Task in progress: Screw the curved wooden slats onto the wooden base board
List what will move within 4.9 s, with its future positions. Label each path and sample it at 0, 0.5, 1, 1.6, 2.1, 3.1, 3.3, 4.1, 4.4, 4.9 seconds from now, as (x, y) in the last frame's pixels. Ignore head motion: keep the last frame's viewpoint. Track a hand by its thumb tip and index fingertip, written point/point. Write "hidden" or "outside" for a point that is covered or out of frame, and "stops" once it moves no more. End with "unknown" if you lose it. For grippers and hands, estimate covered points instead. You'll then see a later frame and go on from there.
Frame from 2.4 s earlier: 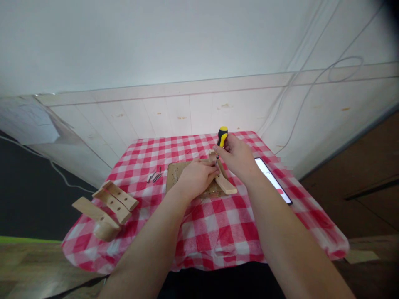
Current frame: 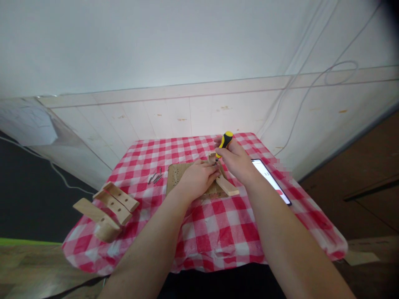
yellow and black screwdriver: (223, 145) (216, 144) (217, 144) (218, 144) (220, 145) (220, 144) (221, 144) (214, 144) (218, 144) (219, 145)

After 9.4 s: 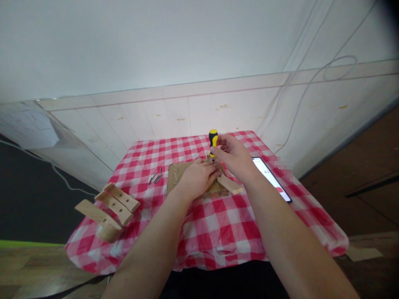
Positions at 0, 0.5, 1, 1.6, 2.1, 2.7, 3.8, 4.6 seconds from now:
yellow and black screwdriver: (213, 144) (216, 144) (215, 144) (220, 143) (222, 142) (224, 142) (225, 142) (218, 141)
left hand: (221, 173)/(219, 172) (220, 173)/(221, 172) (211, 167)/(213, 165) (221, 173)/(217, 166) (219, 173)/(217, 166) (219, 174)/(220, 170) (217, 171)/(220, 173) (216, 170)/(220, 172)
right hand: (212, 148)/(212, 143) (211, 150)/(214, 145) (212, 151)/(213, 144) (216, 147)/(218, 141) (218, 146)/(219, 141) (219, 145)/(222, 144) (220, 143)/(223, 142) (218, 137)/(213, 128)

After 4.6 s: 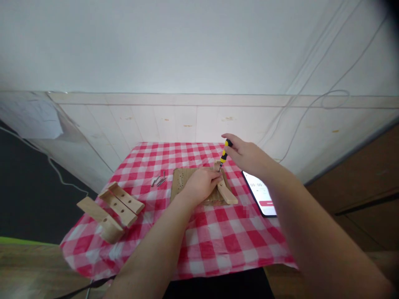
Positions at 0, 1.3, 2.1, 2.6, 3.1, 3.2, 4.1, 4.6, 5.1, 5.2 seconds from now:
yellow and black screwdriver: (226, 151) (226, 153) (224, 156) (221, 159) (225, 156) (227, 155) (226, 158) stops
right hand: (226, 148)/(222, 138) (220, 141)/(230, 149) (217, 149)/(228, 151) (214, 129)/(222, 137) (218, 143)/(230, 149) (221, 141)/(233, 148) unknown

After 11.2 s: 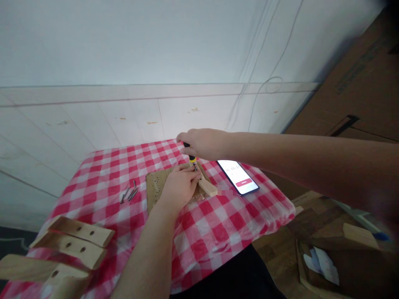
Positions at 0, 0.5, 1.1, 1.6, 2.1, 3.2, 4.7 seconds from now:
right hand: (182, 148)/(183, 144) (188, 145)/(188, 139) (194, 151)/(193, 150) (191, 145)/(189, 144) (191, 144)/(191, 144) (189, 145)/(200, 142) (188, 151)/(202, 148)

